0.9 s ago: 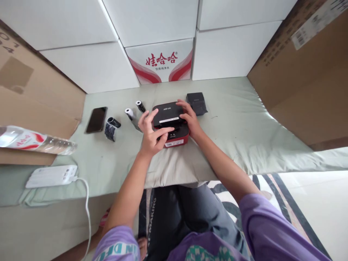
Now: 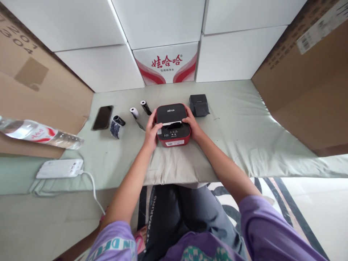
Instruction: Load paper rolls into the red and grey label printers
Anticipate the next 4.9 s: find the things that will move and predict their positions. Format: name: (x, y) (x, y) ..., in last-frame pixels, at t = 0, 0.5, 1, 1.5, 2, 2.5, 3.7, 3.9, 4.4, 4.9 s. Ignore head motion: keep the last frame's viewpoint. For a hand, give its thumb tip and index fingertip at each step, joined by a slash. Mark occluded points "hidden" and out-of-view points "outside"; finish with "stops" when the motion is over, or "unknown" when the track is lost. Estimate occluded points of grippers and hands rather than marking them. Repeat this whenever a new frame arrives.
red label printer: (173, 125) (173, 126) (173, 126) (173, 126) (173, 125) (174, 103) (172, 101) stops
small grey label printer: (198, 105) (198, 105) (198, 105) (198, 105) (198, 105) (198, 105) (196, 105) (199, 108) (198, 107) (196, 114)
left hand: (161, 122)/(158, 109) (158, 123)/(156, 122) (159, 124)/(156, 122) (159, 125)/(157, 123) (159, 129)/(157, 123) (161, 107)/(162, 95) (182, 121)/(184, 120) (180, 119)/(182, 119) (179, 118)/(180, 118) (182, 120)/(186, 117)
right hand: (182, 119)/(180, 105) (186, 112)/(182, 106) (186, 112)/(181, 106) (186, 112)/(183, 107) (182, 117)/(181, 113) (172, 120)/(183, 95) (189, 117)/(205, 95) (197, 123)/(209, 97) (203, 123)/(205, 104) unknown

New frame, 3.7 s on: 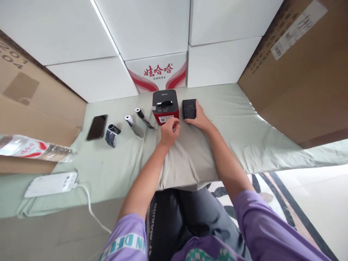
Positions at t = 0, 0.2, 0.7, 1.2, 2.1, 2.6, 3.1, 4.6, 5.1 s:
small grey label printer: (189, 109) (192, 112) (191, 111) (190, 118) (186, 133) (186, 133) (185, 132) (187, 137) (187, 137)
left hand: (177, 125)/(179, 124) (175, 124)/(176, 123) (174, 123)/(175, 122) (177, 124)/(180, 121) (174, 143)/(176, 129) (173, 141)/(177, 132) (172, 137)/(177, 130) (182, 130)/(184, 129) (183, 132)/(183, 130)
right hand: (183, 121)/(197, 99) (192, 126)/(200, 101) (197, 126)/(197, 108) unknown

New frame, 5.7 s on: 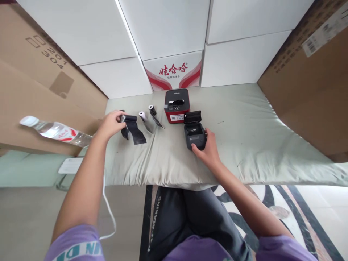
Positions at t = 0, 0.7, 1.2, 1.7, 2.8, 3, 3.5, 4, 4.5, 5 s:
small grey label printer: (194, 133) (194, 133) (195, 135) (195, 136) (207, 103) (206, 103) (206, 103) (206, 102) (196, 130) (195, 132)
paper roll with long dark tail: (129, 120) (136, 121) stops
left hand: (123, 121)/(127, 116) (157, 135)/(163, 137) (174, 129)/(178, 130) (176, 129)/(179, 130) (174, 127)/(178, 127) (174, 127)/(177, 127) (174, 127)/(178, 127) (173, 127)/(177, 127) (183, 139)/(190, 127) (182, 141)/(189, 134)
right hand: (193, 145)/(204, 128) (198, 124)/(203, 114) (194, 129)/(192, 120) (193, 131)/(193, 119) (198, 111)/(210, 96) (199, 111)/(210, 96) (199, 111)/(210, 96) (199, 111)/(210, 96) (191, 137)/(201, 119) (189, 141)/(203, 119)

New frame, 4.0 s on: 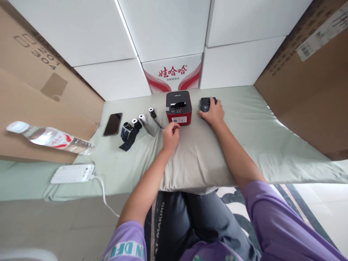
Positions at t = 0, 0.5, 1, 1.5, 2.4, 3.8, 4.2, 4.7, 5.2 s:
small grey label printer: (207, 104) (199, 132) (199, 134) (193, 140) (184, 142) stops
paper roll with long dark tail: (136, 124) (136, 124) (136, 124) (136, 124) (135, 124) (181, 143) (185, 143) stops
left hand: (175, 130)/(180, 129) (186, 141)/(192, 130) (185, 144)/(191, 137) (183, 138)/(186, 132) (136, 122)/(132, 119) (188, 147)/(184, 139) (185, 146)/(183, 131) (177, 147)/(177, 138) (177, 143)/(180, 143)
right hand: (200, 113)/(210, 98) (194, 140)/(203, 121) (192, 144)/(206, 121) (187, 152)/(199, 126) (183, 160)/(190, 130) (193, 141)/(186, 138) (191, 142)/(187, 136) (191, 136)/(184, 135) (193, 139)/(187, 137)

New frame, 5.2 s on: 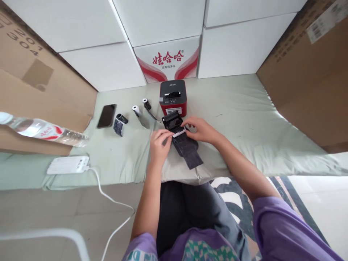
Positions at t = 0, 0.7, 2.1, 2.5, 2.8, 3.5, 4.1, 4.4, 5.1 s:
red label printer: (173, 98) (173, 98) (173, 98) (173, 98) (173, 98) (173, 98) (173, 100) (176, 104) (182, 120)
small grey label printer: (178, 134) (178, 134) (182, 141) (184, 141) (183, 141) (204, 99) stops
left hand: (170, 135)/(174, 135) (174, 136)/(177, 132) (178, 138)/(173, 128) (170, 134)/(167, 128) (168, 133)/(167, 129) (168, 134)/(167, 130) (165, 102)/(162, 95) (169, 109)/(165, 101) (170, 133)/(171, 127)
right hand: (187, 131)/(181, 129) (186, 132)/(181, 131) (184, 133)/(176, 124) (195, 151)/(189, 135) (177, 155)/(190, 136) (195, 107)/(211, 99) (170, 112)/(184, 93) (175, 117)/(189, 97) (200, 117)/(198, 108)

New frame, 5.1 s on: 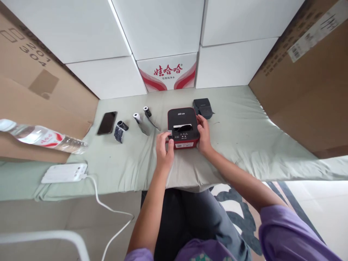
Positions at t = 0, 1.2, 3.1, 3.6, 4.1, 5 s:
loosely curled black paper roll: (122, 128) (122, 128) (122, 128) (118, 128) (132, 100) (183, 125)
left hand: (171, 140)/(172, 134) (166, 129)/(171, 132) (117, 117)/(116, 113) (122, 126)/(123, 122) (131, 104)/(132, 103) (177, 127)/(179, 125)

